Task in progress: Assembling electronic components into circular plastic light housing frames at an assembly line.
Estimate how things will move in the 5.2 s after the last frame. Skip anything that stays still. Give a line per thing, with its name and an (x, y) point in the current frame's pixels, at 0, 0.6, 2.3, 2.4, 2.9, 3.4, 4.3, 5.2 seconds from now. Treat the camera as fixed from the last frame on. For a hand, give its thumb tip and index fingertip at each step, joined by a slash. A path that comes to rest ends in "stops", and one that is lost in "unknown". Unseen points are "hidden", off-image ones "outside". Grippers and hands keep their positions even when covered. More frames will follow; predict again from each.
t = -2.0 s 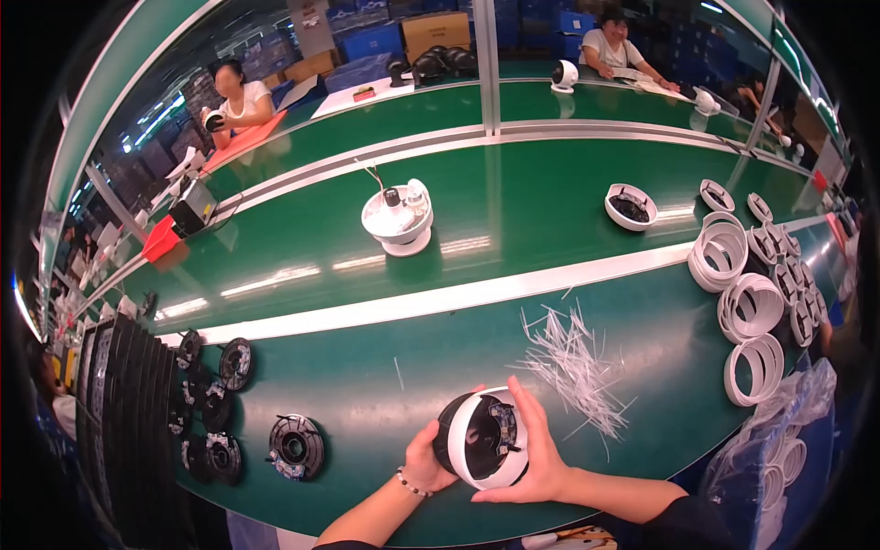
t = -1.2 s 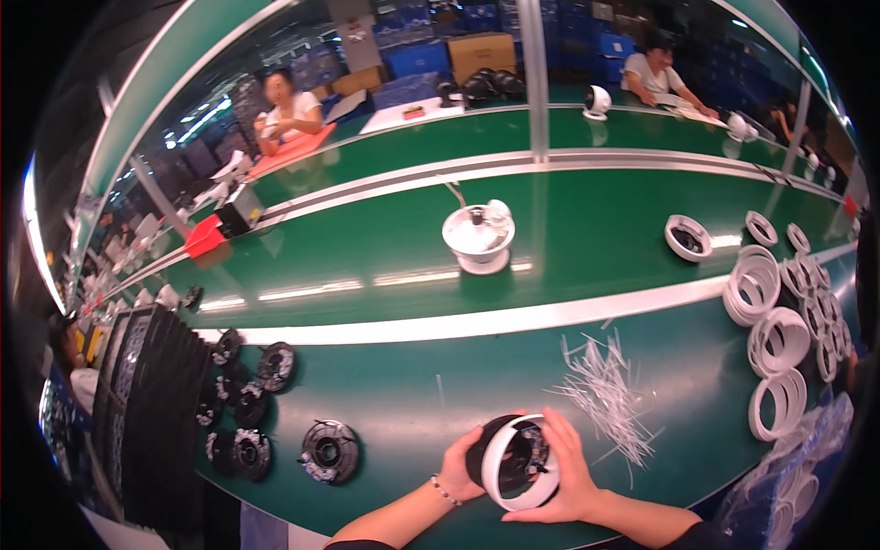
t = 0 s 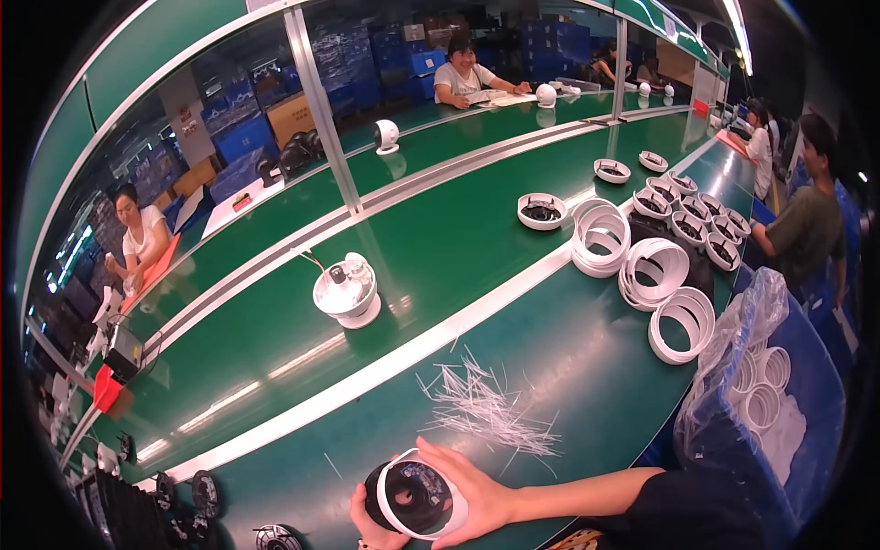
white plastic housing ring: (421, 495) (419, 498) (449, 461) (462, 462) (417, 400) (366, 331) stops
black disc with circuit board: (406, 496) (417, 499) (456, 463) (467, 465) (417, 401) (365, 332) stops
white plastic housing ring: (682, 323) (682, 323) (682, 323) (682, 323) (682, 323) (674, 329) (450, 546) (412, 453)
black disc with circuit board: (278, 539) (278, 539) (278, 539) (278, 539) (278, 539) (278, 539) (278, 539) (397, 458)
left hand: (356, 482)/(395, 462) (363, 485)/(402, 462) (362, 450)/(395, 436) (371, 446)/(406, 439) (348, 390)/(368, 382) (312, 333)/(304, 336) outside/(248, 525) (419, 473)/(376, 441)
right hand: (438, 542)/(426, 453) (432, 542)/(423, 459) (449, 506)/(435, 494) (460, 499)/(449, 494) (544, 433)/(543, 405) (691, 306)/(696, 294) (451, 511)/(444, 509) (407, 485)/(437, 390)

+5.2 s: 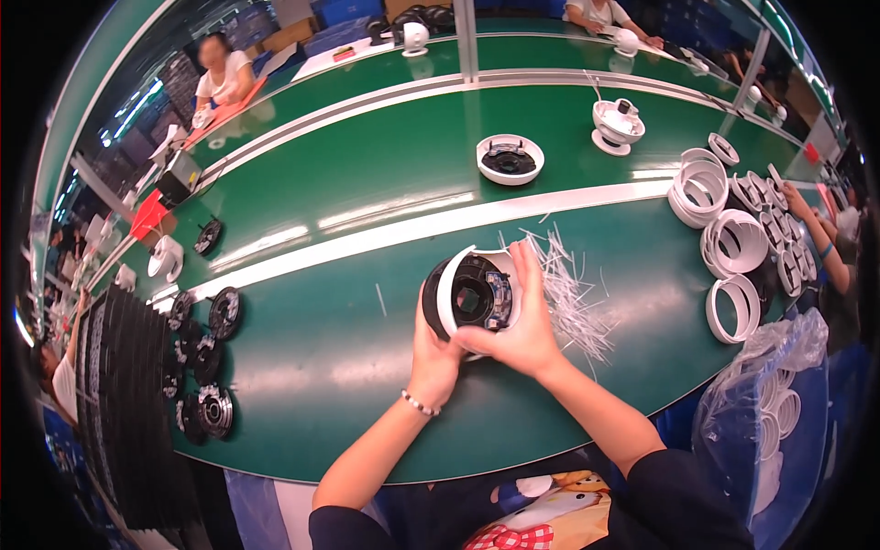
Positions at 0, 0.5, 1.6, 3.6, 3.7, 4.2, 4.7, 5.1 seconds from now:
white plastic housing ring: (480, 300) (464, 334) (454, 346) (444, 157) stops
black disc with circuit board: (465, 298) (459, 339) (455, 346) (443, 158) stops
left hand: (476, 325)/(439, 283) (414, 310)/(462, 305) (416, 318)/(460, 309) (226, 390)/(201, 387) (240, 416)/(214, 410) (341, 369)/(328, 356) (379, 310)/(361, 285) (374, 322)/(347, 294)
right hand: (460, 334)/(528, 244) (456, 391)/(492, 271) (449, 394)/(463, 293) (701, 297)/(712, 277) (708, 301)/(716, 280) (720, 340)/(742, 320) (722, 305)/(745, 291) (732, 288)/(737, 283)

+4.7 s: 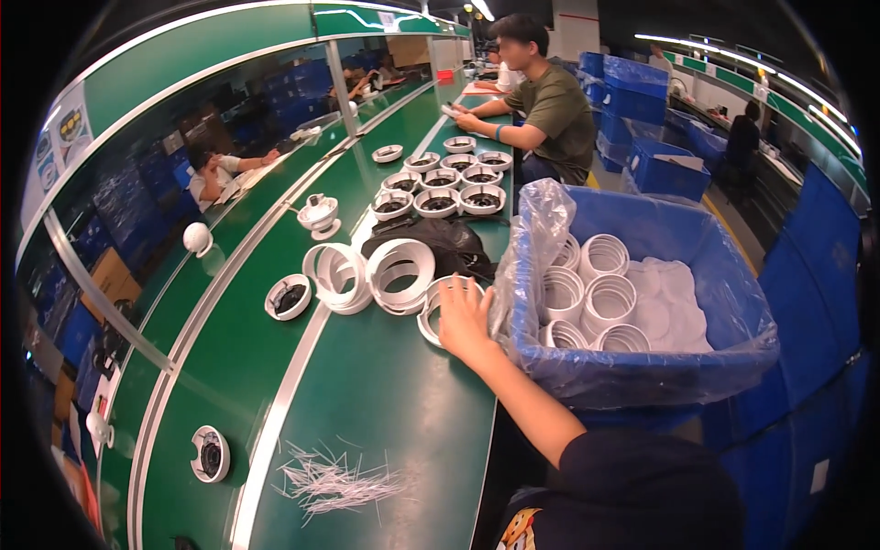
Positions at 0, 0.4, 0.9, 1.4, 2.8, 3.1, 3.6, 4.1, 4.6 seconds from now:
white plastic housing ring: (451, 311) (445, 316) (384, 361) outside outside outside outside outside outside
left hand: outside outside outside outside outside outside outside outside outside/(271, 530)
right hand: (443, 319)/(444, 286) (437, 295)/(436, 287) (376, 324)/(371, 321) (350, 546)/(332, 537) outside/(288, 523) outside/(286, 534) unknown

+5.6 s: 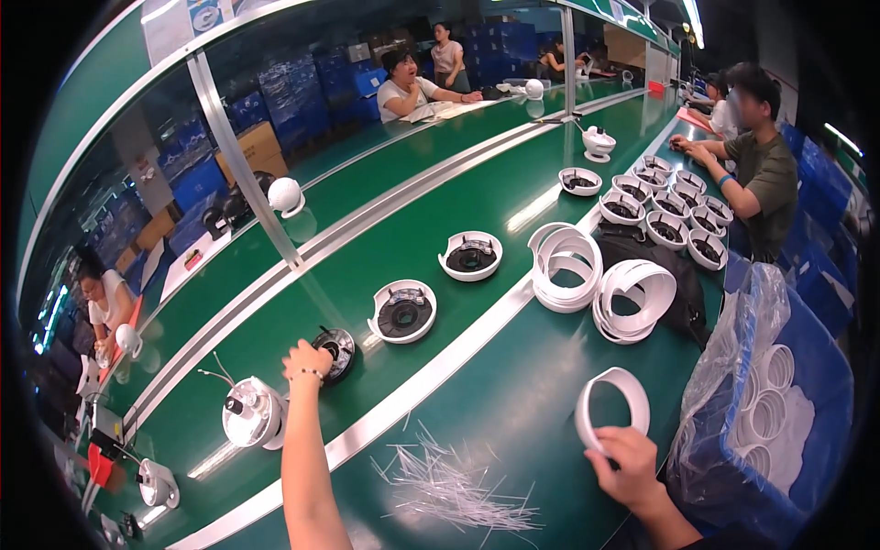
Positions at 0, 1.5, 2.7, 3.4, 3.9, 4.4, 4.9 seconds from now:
white plastic housing ring: (613, 414) outside outside (300, 487) (276, 433) stops
black disc with circuit board: (331, 355) outside outside (296, 484) (268, 431) stops
white plastic housing ring: (637, 297) (637, 297) (637, 297) (637, 297) (652, 272) (552, 427) outside
left hand: (322, 347)/(304, 339) outside/(305, 545) outside/(366, 539) (257, 467)/(276, 449) (253, 412)/(250, 405) outside outside/(267, 549)
right hand: (590, 454)/(599, 447) outside/(373, 502) outside (467, 449)/(465, 410) (676, 239)/(674, 229) (600, 364)/(587, 356) outside

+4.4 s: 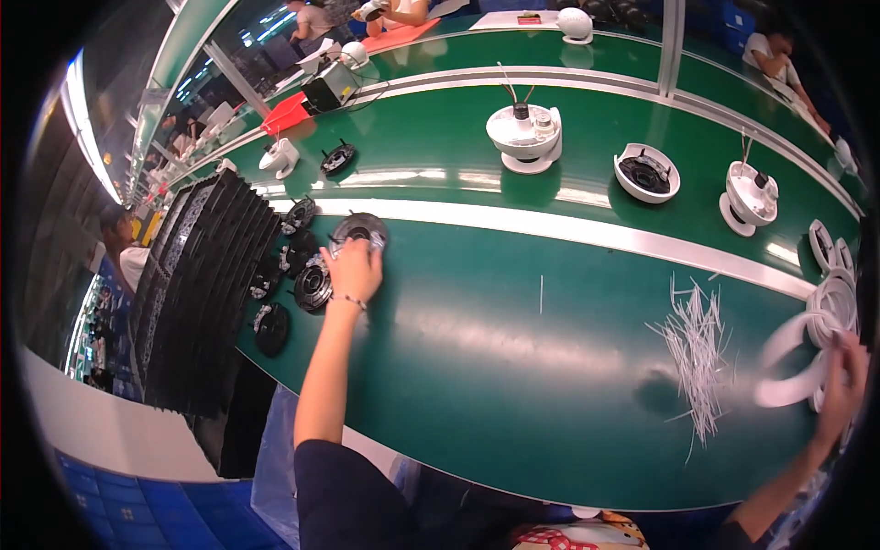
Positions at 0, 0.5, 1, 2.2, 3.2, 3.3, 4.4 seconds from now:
white plastic housing ring: (796, 360) (573, 429) (573, 418) (581, 364) (595, 352) (585, 315) (611, 170)
black disc with circuit board: (360, 236) (478, 320) (512, 349) (581, 364) (596, 352) (584, 315) (611, 171)
white plastic housing ring: hidden (824, 365) (824, 365) (824, 365) (824, 365) (824, 365) (843, 347)
black disc with circuit board: (338, 158) (338, 158) (338, 158) (338, 158) (338, 158) (338, 158) (459, 162)
left hand: (375, 253)/(366, 247) (463, 294)/(448, 268) (505, 331)/(506, 321) (540, 321)/(586, 318) (548, 323)/(587, 305) (556, 284)/(583, 282) (458, 152)/(445, 141)
right hand: (836, 349)/(839, 337) (574, 436)/(592, 366) (565, 459)/(597, 369) (556, 417)/(620, 318) (562, 417)/(650, 322) (633, 399)/(715, 317) unknown

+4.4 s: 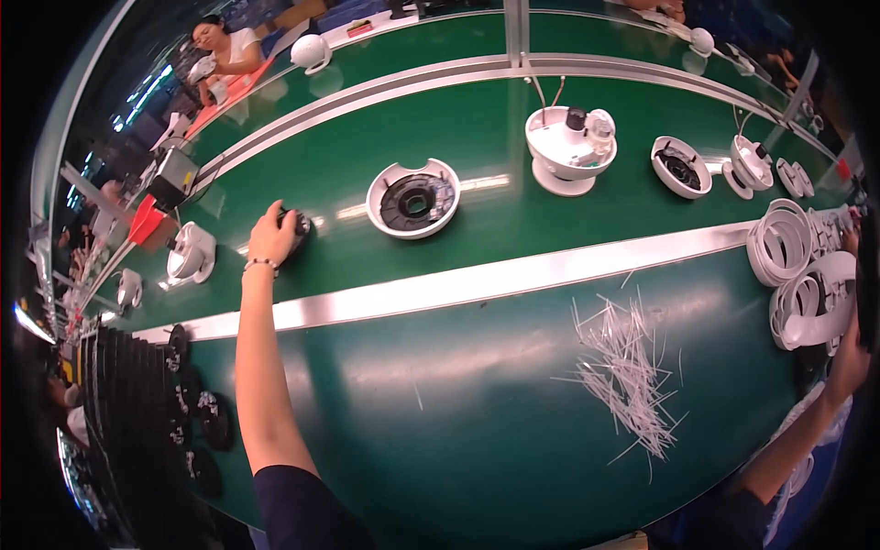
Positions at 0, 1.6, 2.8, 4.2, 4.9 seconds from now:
white plastic housing ring: (820, 302) (457, 478) (465, 489) (468, 510) (540, 256)
black disc with circuit board: (291, 228) (446, 470) (463, 476) (466, 504) (542, 256)
left hand: (292, 212)/(279, 201) (383, 414)/(454, 403) (383, 414)/(456, 400) (385, 438)/(453, 410) (460, 212)/(487, 213)

